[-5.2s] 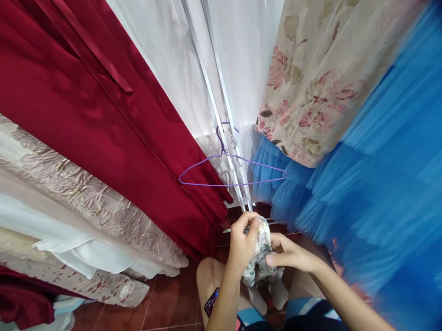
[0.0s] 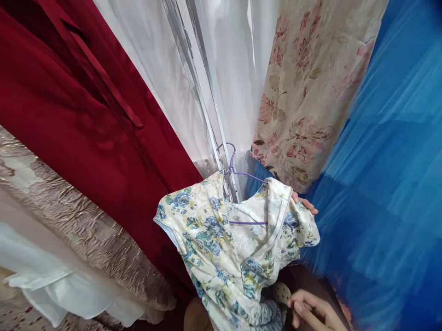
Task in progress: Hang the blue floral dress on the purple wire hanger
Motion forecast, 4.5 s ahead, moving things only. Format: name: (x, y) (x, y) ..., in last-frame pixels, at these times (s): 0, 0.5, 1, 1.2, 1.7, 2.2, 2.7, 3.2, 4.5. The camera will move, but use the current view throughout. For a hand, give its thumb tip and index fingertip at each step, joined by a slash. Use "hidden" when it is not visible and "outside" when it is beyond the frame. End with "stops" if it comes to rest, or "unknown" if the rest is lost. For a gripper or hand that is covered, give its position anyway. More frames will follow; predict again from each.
blue floral dress: hidden hidden (244, 248) (245, 236) (233, 240) (245, 244) (246, 232) (242, 241) (252, 217)

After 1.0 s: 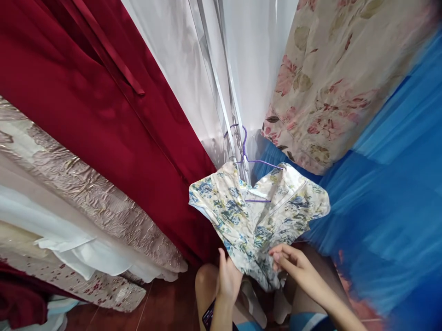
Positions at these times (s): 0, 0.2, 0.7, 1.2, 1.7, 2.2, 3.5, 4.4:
blue floral dress: (254, 225) (254, 214) (243, 218) (256, 221) (256, 210) (254, 218) (265, 196) (275, 199)
right hand: (276, 252)/(271, 257) (262, 245)/(262, 245) (258, 248)/(263, 259) (262, 252)/(264, 272) (266, 240)/(265, 256) (252, 184)/(249, 196) (254, 207)/(256, 222) (274, 222)/(274, 235)

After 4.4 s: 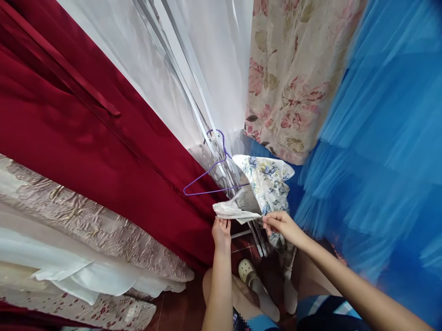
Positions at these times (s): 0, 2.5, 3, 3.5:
blue floral dress: (264, 195) (226, 230) (244, 214) (255, 208)
purple wire hanger: (224, 168) (224, 168) (224, 168) (235, 160)
left hand: (218, 216)/(218, 215) (191, 214)/(193, 207) (210, 191)/(208, 190) (212, 181)/(204, 194)
right hand: (262, 217)/(265, 230) (247, 227)/(247, 228) (267, 201)/(269, 207) (280, 162)/(279, 162)

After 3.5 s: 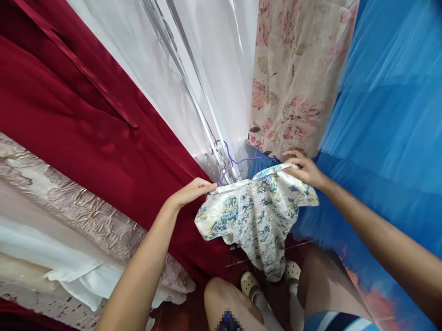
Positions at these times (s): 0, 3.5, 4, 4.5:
blue floral dress: (259, 213) (256, 280) (227, 282) (225, 244)
purple wire hanger: (240, 167) (245, 272) (221, 222) (207, 175)
right hand: (283, 170)/(281, 170) (272, 253)/(260, 226) (258, 201)/(260, 206) (243, 163)/(249, 168)

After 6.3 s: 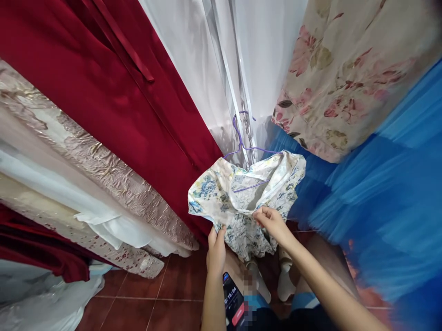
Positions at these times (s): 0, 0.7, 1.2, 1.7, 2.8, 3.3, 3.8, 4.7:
blue floral dress: (247, 204) (250, 194) (249, 201) (251, 198) (264, 201) (268, 240) (287, 265) (264, 217)
left hand: (224, 227)/(222, 220) (254, 223)/(256, 223) (256, 223)/(258, 224) (253, 215)/(252, 208) (201, 188)/(201, 186) (254, 214)/(258, 218) unknown
right hand: (253, 214)/(258, 224) (255, 221)/(259, 233) (246, 178)/(247, 188) (247, 173)/(245, 179) (252, 217)/(256, 222) (281, 241)/(274, 231) (280, 251)/(278, 252) (267, 153)/(269, 162)

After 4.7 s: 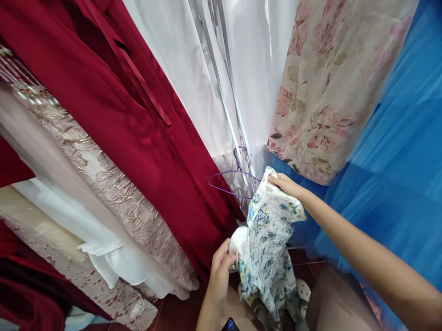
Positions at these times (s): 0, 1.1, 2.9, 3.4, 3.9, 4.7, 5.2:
blue floral dress: (268, 239) (267, 224) hidden hidden (262, 234) (268, 219) (271, 219)
purple wire hanger: (240, 179) (240, 179) hidden hidden (255, 178) stops
left hand: (237, 250)/(241, 245) (217, 187)/(215, 179) unknown
right hand: (266, 178)/(268, 185) (279, 184)/(274, 185) unknown

